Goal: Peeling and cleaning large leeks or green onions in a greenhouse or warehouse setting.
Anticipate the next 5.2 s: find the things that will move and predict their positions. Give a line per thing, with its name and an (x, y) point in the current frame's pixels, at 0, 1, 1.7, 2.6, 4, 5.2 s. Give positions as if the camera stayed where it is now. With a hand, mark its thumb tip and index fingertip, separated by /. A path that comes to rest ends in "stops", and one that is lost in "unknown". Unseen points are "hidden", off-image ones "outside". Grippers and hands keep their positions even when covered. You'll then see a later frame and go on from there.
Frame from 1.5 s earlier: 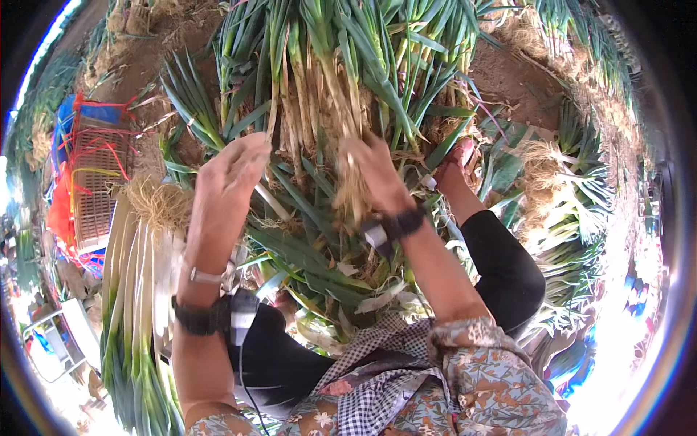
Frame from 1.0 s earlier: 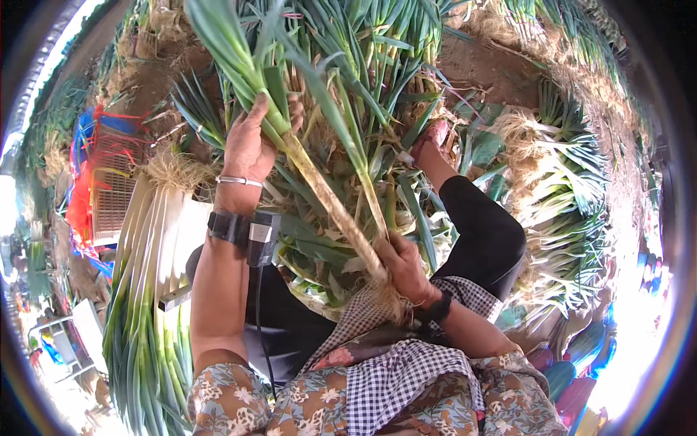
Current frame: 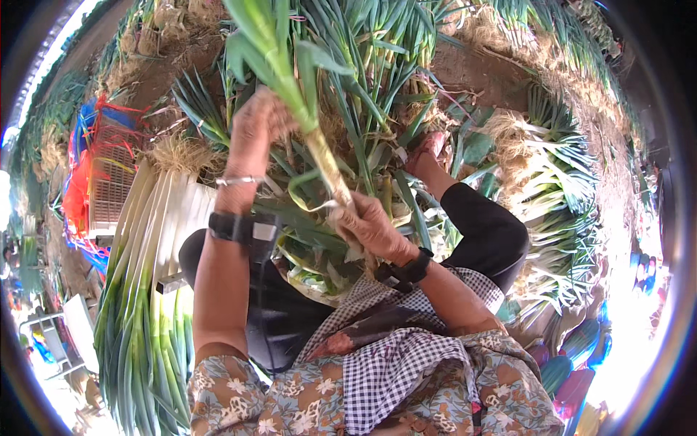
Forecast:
large leek with long white stalk: (309, 129) (299, 190) (300, 191) (293, 184) (301, 201) (276, 153)
left hand: (285, 115)/(291, 112) (292, 133)/(297, 126) (236, 110)/(287, 102) (248, 109)/(273, 104) (244, 114)/(274, 92) (219, 111)/(224, 111)
right hand: (334, 212)/(332, 218) (295, 191)/(286, 180) (302, 213)/(312, 196) (321, 238)/(328, 227) (332, 236)/(332, 223) (330, 195)/(334, 179)

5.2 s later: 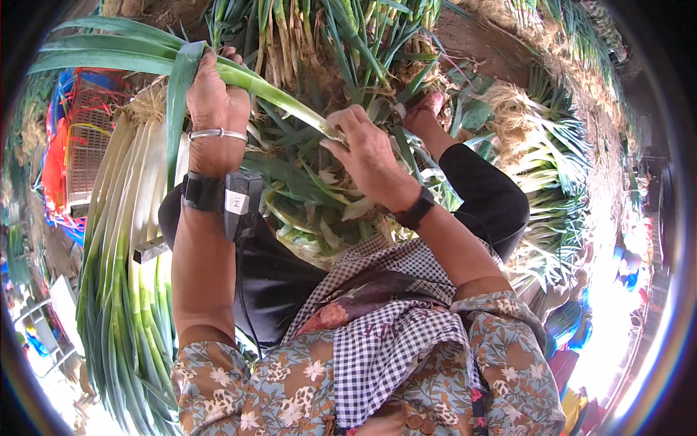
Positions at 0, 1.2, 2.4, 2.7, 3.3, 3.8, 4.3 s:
large leek with long white stalk: (272, 95) (267, 95) (234, 41) (232, 35) (192, 71) (143, 91) (191, 90)
left hand: (209, 49)/(214, 50) (178, 52)/(191, 48) (232, 25)/(250, 27) (224, 22)/(256, 16) (133, 35)/(188, 7) (93, 61)/(133, 36) (141, 64)/(169, 56)
right hand: (330, 144)/(336, 127) (351, 139)/(358, 122) (281, 84)/(272, 84) (325, 66)/(316, 78) (319, 130)/(303, 129) (380, 213)/(378, 208) (292, 92)/(296, 93)

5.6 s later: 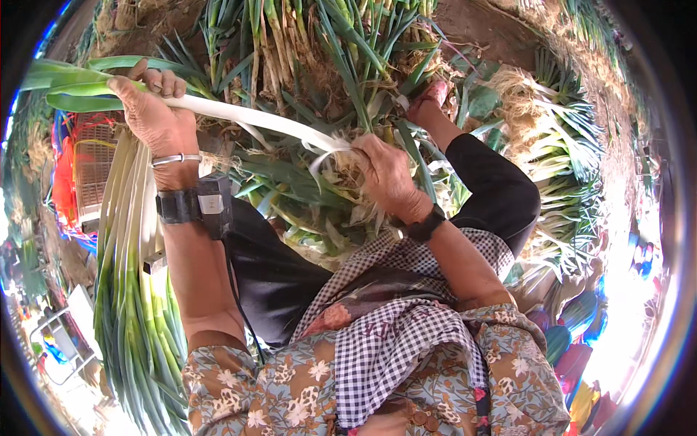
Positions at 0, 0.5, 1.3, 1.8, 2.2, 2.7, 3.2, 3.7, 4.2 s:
large leek with long white stalk: (185, 101) (192, 104) (196, 109) (167, 126) (75, 198) (110, 246) (115, 252) (105, 233) hidden
thin leek: (360, 111) (360, 111) (360, 111) (360, 111) (360, 111) (360, 111) (360, 111) (351, 100) (416, 115)
left hand: (110, 77)/(150, 59) (134, 74)/(158, 67) (147, 85)/(161, 76) (115, 95)/(139, 82) (34, 185)/(40, 179) (96, 310)/(106, 291) (114, 303)/(103, 290) (101, 292)/(95, 275) (347, 122)/(365, 132)
right hand: (357, 153)/(356, 147) (321, 142)/(319, 131) (292, 153)/(293, 133) (353, 142)/(344, 132) (208, 221)/(202, 212) (126, 135)/(122, 125) (333, 114)/(331, 111) (356, 123)/(357, 121) (384, 94)/(390, 87)

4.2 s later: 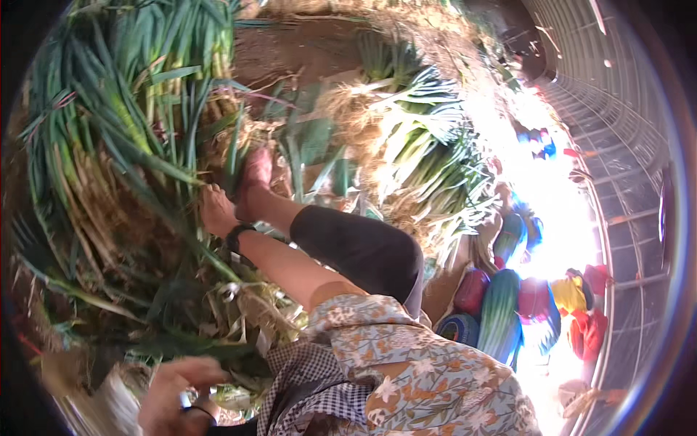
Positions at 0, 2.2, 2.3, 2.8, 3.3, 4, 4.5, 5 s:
thick leek with broad leaves: hidden (161, 145) (157, 144) (161, 231) (115, 291) (111, 345) (134, 364) (153, 325)
left hand: (192, 369)/(214, 351) (98, 331)/(110, 319) (97, 332)/(108, 319) (88, 295)/(99, 277) (90, 310)/(93, 284) unknown
right hand: (230, 186)/(234, 172) (173, 186)/(180, 172) (170, 186)/(178, 173) (188, 310)/(197, 306) (218, 354)/(221, 337) (230, 368)/(221, 348) (129, 348)/(125, 332) (241, 299)/(239, 294)

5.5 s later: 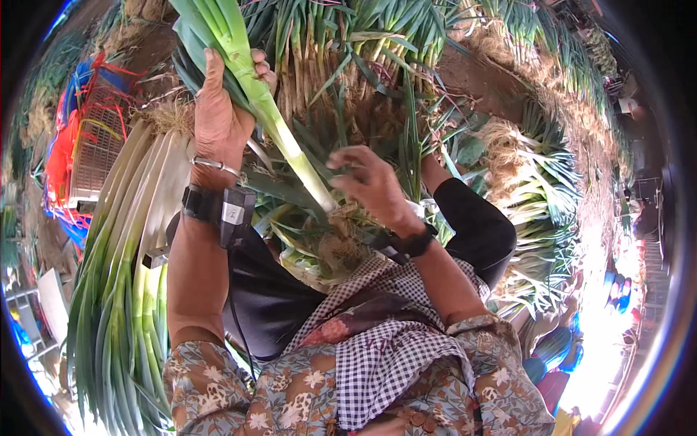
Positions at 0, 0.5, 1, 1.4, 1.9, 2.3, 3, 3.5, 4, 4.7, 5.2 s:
thick leek with broad leaves: (274, 125) (305, 137) (299, 112) (278, 113) (277, 118) (291, 129) (220, 106) (223, 112) (235, 107) (239, 114) (249, 123)
left hand: (205, 52)/(245, 40) (260, 58)/(281, 53) (255, 58)/(281, 53) (246, 43)/(272, 49) (231, 64)/(259, 62) (244, 79)/(263, 86) (172, 53)/(229, 44) (160, 48)/(232, 17) (149, 57)/(226, 28) (164, 54)/(233, 36) (174, 55)/(238, 43)
right hand: (337, 181)/(343, 161) (323, 195)/(335, 182) (379, 136)/(363, 138) (320, 222)/(312, 190) (387, 251)/(386, 248) (408, 292)/(412, 295) (333, 199)/(325, 171) (367, 244)/(362, 235) (330, 209)/(339, 190) (324, 206)/(336, 192) (326, 208)/(334, 197)

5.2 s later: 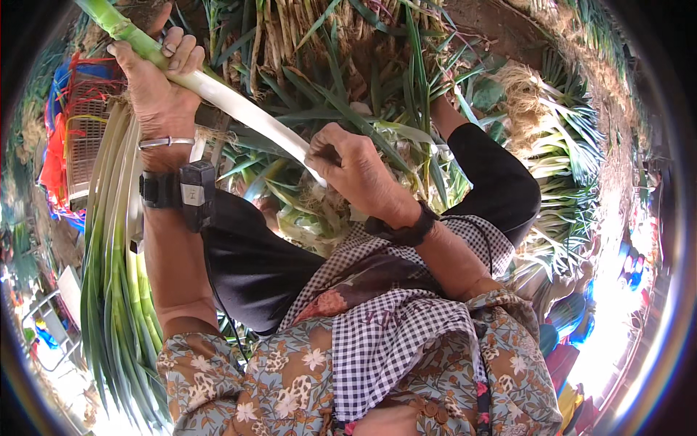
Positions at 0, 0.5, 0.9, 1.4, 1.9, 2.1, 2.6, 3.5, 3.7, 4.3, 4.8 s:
thick leek with broad leaves: (202, 84) (201, 87) (200, 92) (176, 92) (162, 105) (125, 146) (112, 249) (123, 267) (123, 268) (120, 259) (145, 202)
left hand: (112, 42)/(180, 5) (114, 40)/(172, 14) (110, 47)/(166, 20) (81, 69)/(142, 11) (56, 91)/(118, 28) (22, 157)/(66, 84) (38, 309)/(37, 227) (57, 353)/(38, 269) (57, 341)/(49, 281) (59, 301)/(61, 253) (58, 227)/(61, 185)
right hand: (310, 163)/(319, 150) (315, 159)/(319, 152) (315, 163)/(312, 157) (351, 156)/(347, 160) (304, 185)/(318, 161) (291, 192)/(304, 171) (270, 207)/(271, 195) (270, 198)/(273, 191) (325, 196)/(329, 191) (365, 197)/(362, 191) (318, 217)/(309, 188)

